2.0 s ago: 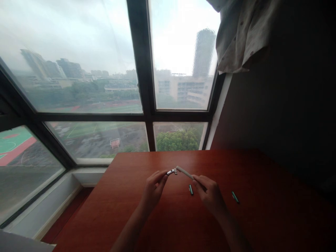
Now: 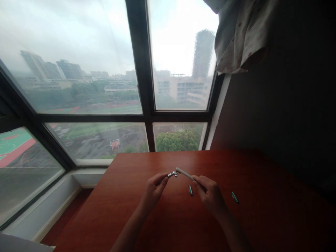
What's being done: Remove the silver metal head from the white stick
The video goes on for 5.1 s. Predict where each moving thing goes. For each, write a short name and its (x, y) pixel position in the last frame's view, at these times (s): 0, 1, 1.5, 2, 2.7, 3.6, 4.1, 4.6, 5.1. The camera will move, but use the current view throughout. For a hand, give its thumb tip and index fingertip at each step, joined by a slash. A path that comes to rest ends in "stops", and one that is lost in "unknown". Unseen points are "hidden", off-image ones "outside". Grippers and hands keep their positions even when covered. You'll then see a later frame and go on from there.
silver and black razor handle: (166, 178) (165, 176) (164, 175) (170, 182) (171, 183) (171, 182) (173, 182) (169, 180) (171, 180)
white toothbrush: (194, 180) (190, 181) (190, 180) (191, 179) (190, 179) (190, 180) (188, 180) (185, 182) (188, 181)
left hand: (168, 179)/(171, 175) (168, 177)/(169, 172) (166, 176)/(168, 172) (173, 180)/(176, 177) (173, 181)/(177, 180) (174, 180)/(177, 179) (175, 180)/(178, 179) (170, 177)/(173, 174) (172, 179)/(175, 176)
right hand: (195, 182)/(189, 179) (192, 183)/(187, 180) (192, 183)/(187, 181) (192, 181)/(187, 178) (192, 181)/(187, 178) (191, 181)/(187, 178) (187, 183)/(183, 179) (185, 185)/(181, 183) (187, 183)/(183, 179)

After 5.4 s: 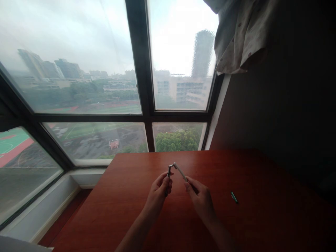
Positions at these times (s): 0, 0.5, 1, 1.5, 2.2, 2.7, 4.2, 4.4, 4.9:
right hand: (186, 183)/(182, 179) (188, 182)/(183, 178) (189, 181)/(184, 178) (188, 182)/(182, 180) (188, 182)/(183, 179) (187, 184)/(183, 179) (194, 181)/(188, 179) stops

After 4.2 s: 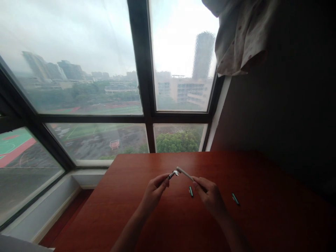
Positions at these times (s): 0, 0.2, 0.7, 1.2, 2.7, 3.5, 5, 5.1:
white toothbrush: (194, 181) (194, 182) (193, 182) (189, 183) (189, 182) (188, 182) (224, 199) (224, 198)
left hand: (170, 181)/(173, 176) (168, 181)/(171, 176) (168, 181)/(171, 177) (169, 182)/(172, 175) (168, 179)/(172, 173) (165, 177)/(168, 171) stops
right hand: (194, 183)/(189, 180) (195, 184)/(189, 181) (195, 184)/(189, 182) (189, 183)/(184, 184) (190, 182)/(184, 184) (189, 183)/(183, 184) (221, 192)/(222, 195) (221, 192)/(223, 195)

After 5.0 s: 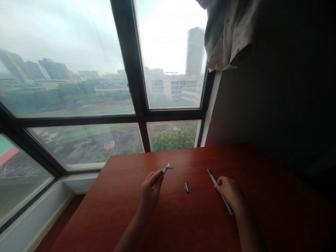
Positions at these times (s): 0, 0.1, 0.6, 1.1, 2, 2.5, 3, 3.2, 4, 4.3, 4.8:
silver and black razor handle: (162, 174) (162, 174) (165, 178) (166, 177) (176, 183) (176, 183) (177, 184) (176, 184) (177, 184) (177, 184) (173, 187)
razor cartridge with green strip: (186, 188) (186, 188) (186, 188) (188, 188) (187, 178) (188, 178) (188, 178) (187, 179) (187, 179) (187, 178) (179, 170)
left hand: (163, 178)/(165, 171) (163, 178)/(165, 171) (167, 180)/(169, 176) (167, 181)/(169, 176) (177, 188)/(181, 182) (177, 187)/(182, 182) (178, 188)/(183, 182) (178, 189)/(183, 181) (178, 188)/(182, 185) (178, 188)/(182, 183) (174, 181)/(175, 185)
right hand: (216, 185)/(218, 187) (217, 185)/(219, 188) (190, 194)/(184, 181) (191, 194)/(188, 192) (191, 185)/(186, 173) (191, 184)/(186, 172) (191, 185)/(186, 173) (190, 184)/(185, 172) (190, 184)/(186, 173) (189, 184)/(187, 174) (181, 183)/(178, 179)

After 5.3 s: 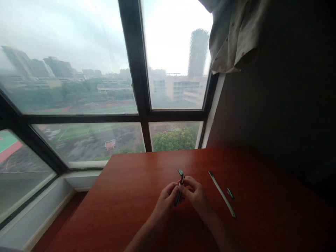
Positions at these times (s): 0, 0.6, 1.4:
silver and black razor handle: (179, 190) (180, 189) (210, 189)
razor cartridge with green strip: (181, 173) (181, 172) (207, 173)
left hand: (180, 186)/(183, 190) (183, 189)/(186, 188) (180, 195)/(184, 189)
right hand: (179, 185)/(178, 186) (181, 184)/(179, 184) (209, 183)/(207, 185)

